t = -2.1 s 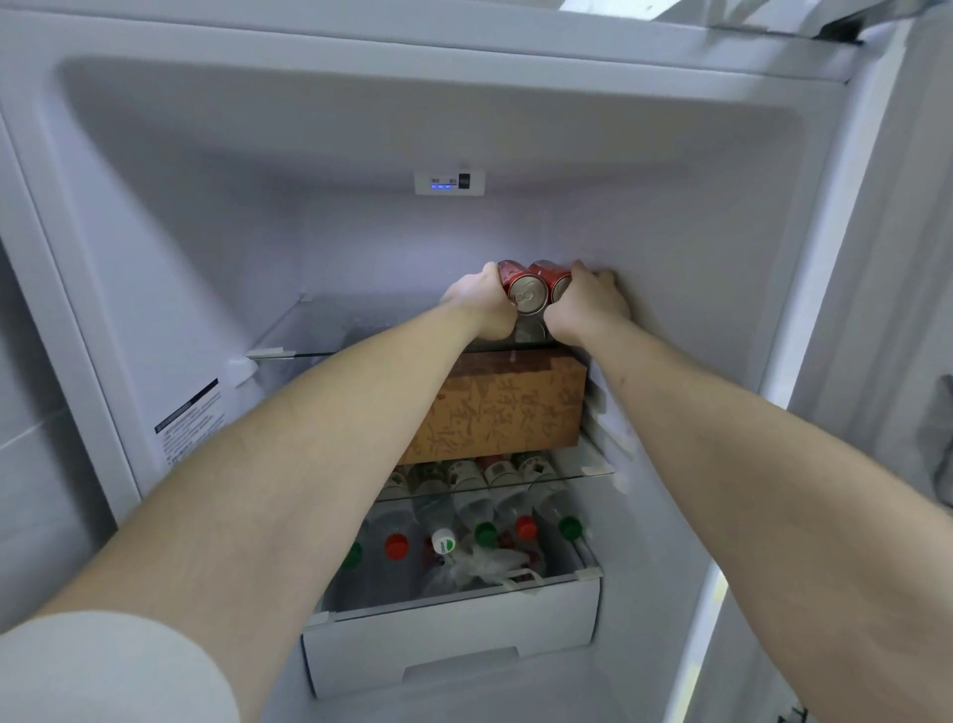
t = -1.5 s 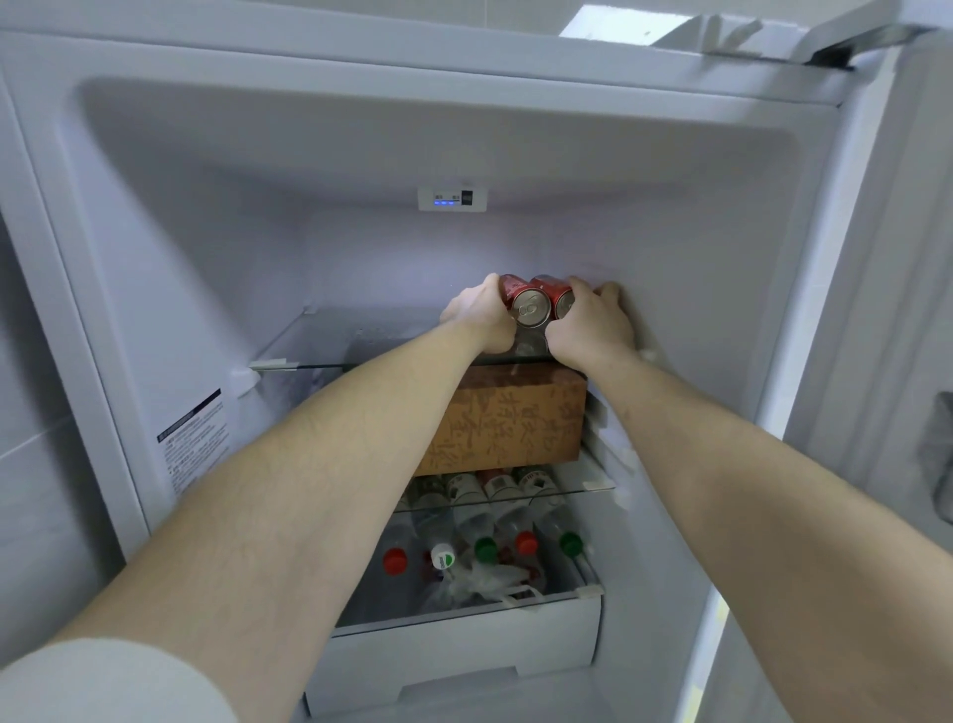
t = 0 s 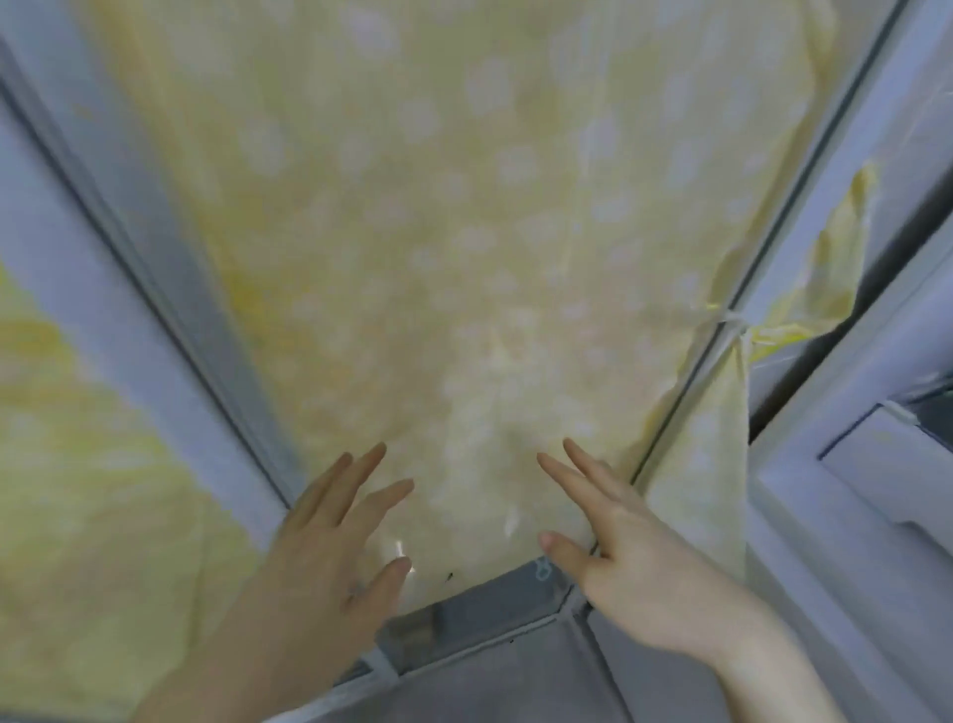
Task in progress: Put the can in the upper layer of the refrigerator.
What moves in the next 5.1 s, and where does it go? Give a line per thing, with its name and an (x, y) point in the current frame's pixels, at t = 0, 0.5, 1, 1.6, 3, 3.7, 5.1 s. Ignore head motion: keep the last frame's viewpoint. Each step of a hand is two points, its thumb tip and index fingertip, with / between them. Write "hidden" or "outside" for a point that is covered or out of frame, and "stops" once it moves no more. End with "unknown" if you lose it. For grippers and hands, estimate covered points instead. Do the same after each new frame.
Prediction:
left hand: (412, 548)/(419, 473) (84, 716)/(36, 622) outside unknown
right hand: (539, 525)/(535, 440) (229, 601)/(194, 508) outside outside unknown

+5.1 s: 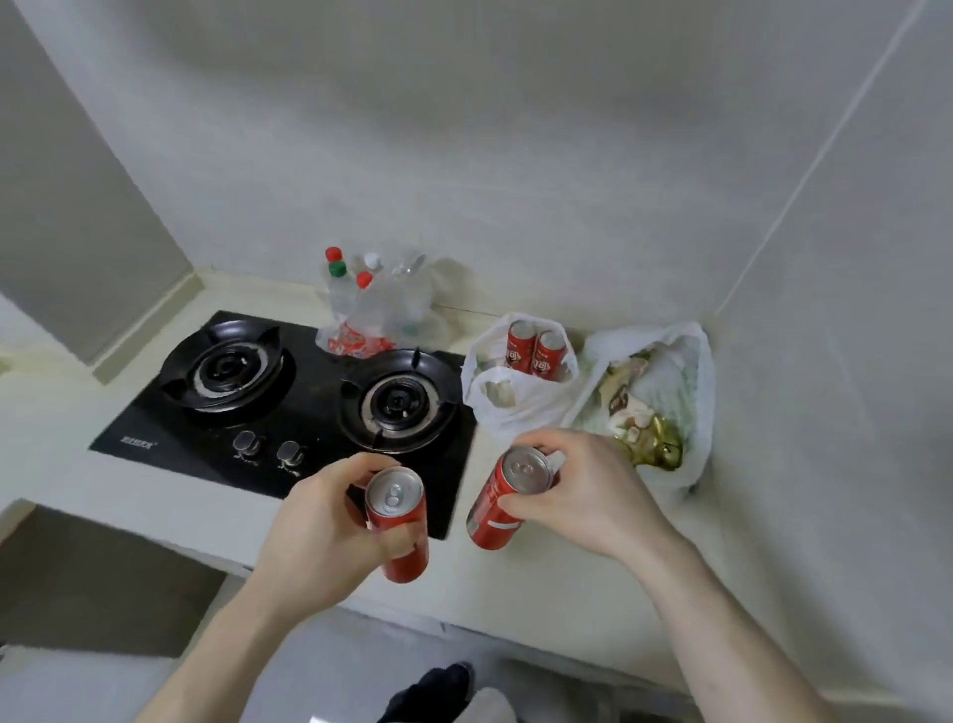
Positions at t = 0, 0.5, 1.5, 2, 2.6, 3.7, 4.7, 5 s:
red cola can: (399, 522) (531, 596) hidden hidden hidden hidden hidden hidden
red cola can: (508, 496) outside hidden hidden hidden hidden hidden hidden
left hand: (417, 541)/(408, 484) (523, 652)/(553, 592) unknown
right hand: (506, 506)/(512, 467) outside/(636, 714) unknown

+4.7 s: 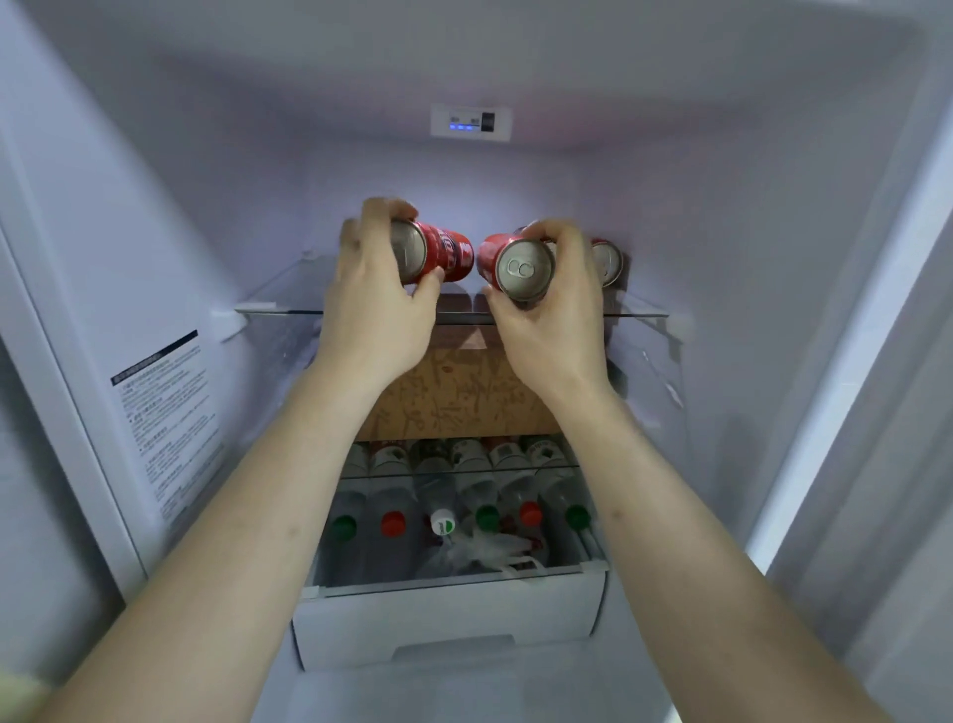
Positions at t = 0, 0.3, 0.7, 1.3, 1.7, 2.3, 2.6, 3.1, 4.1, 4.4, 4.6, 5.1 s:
red cola can: (429, 250) (446, 254) (457, 252) (455, 245) (460, 246) (455, 243) (452, 245) (458, 244) hidden hidden hidden hidden
red cola can: (514, 264) (504, 259) (498, 254) (497, 253) (499, 252) (496, 249) (494, 249) (497, 248) hidden hidden hidden hidden
left hand: (436, 268)/(409, 211) (455, 268)/(439, 227) (458, 258)/(474, 237) (454, 257)/(454, 230) (459, 268)/(455, 237) (465, 275)/(456, 254) (466, 284)/(448, 259) (451, 273)/(454, 239) outside unknown
right hand: (493, 290)/(527, 237) (487, 279)/(512, 241) (501, 266)/(496, 234) (509, 260)/(507, 223) (512, 260)/(510, 220) (510, 268)/(514, 218) (510, 276)/(518, 224) (518, 281)/(510, 234) outside outside unknown

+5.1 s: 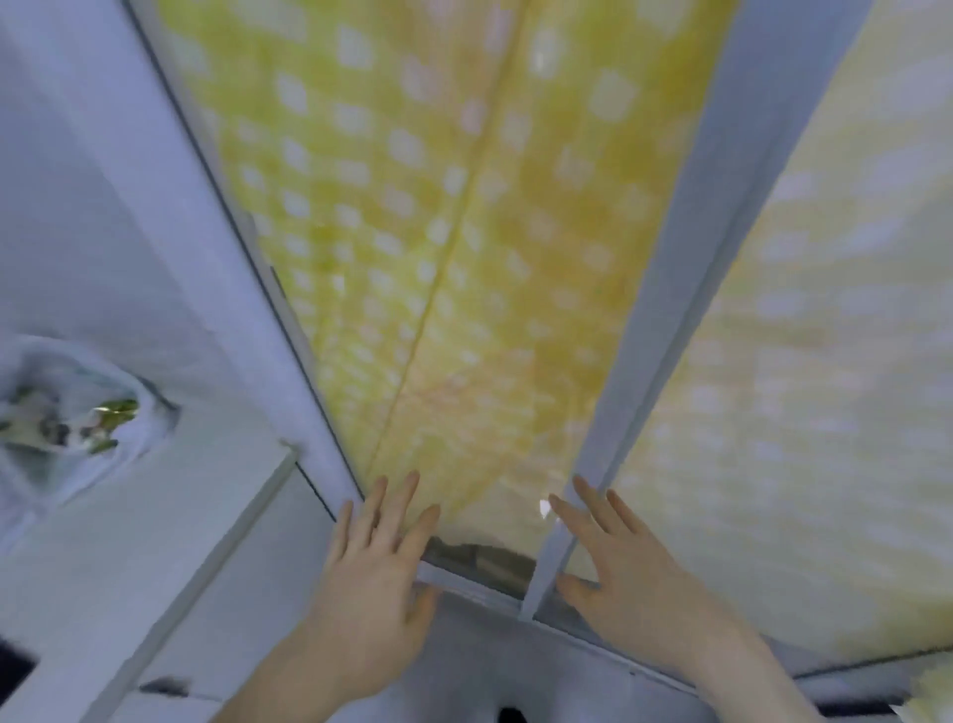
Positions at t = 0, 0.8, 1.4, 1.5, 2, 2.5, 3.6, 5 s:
red cola can: hidden outside outside outside outside outside outside (76, 514)
left hand: (443, 564)/(437, 484) outside outside outside outside outside outside outside
right hand: (552, 563)/(547, 483) (185, 557)/(124, 505) outside outside outside outside outside outside

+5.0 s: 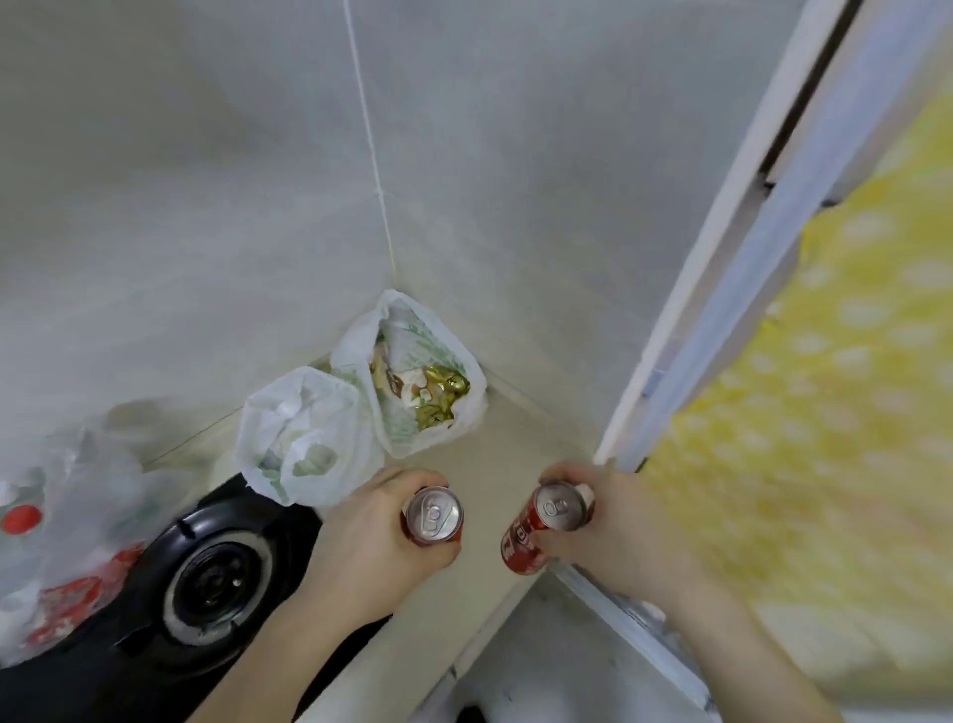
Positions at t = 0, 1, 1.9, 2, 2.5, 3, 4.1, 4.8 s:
red cola can: (433, 517) outside hidden hidden hidden hidden hidden hidden
left hand: (456, 553)/(448, 497) outside unknown

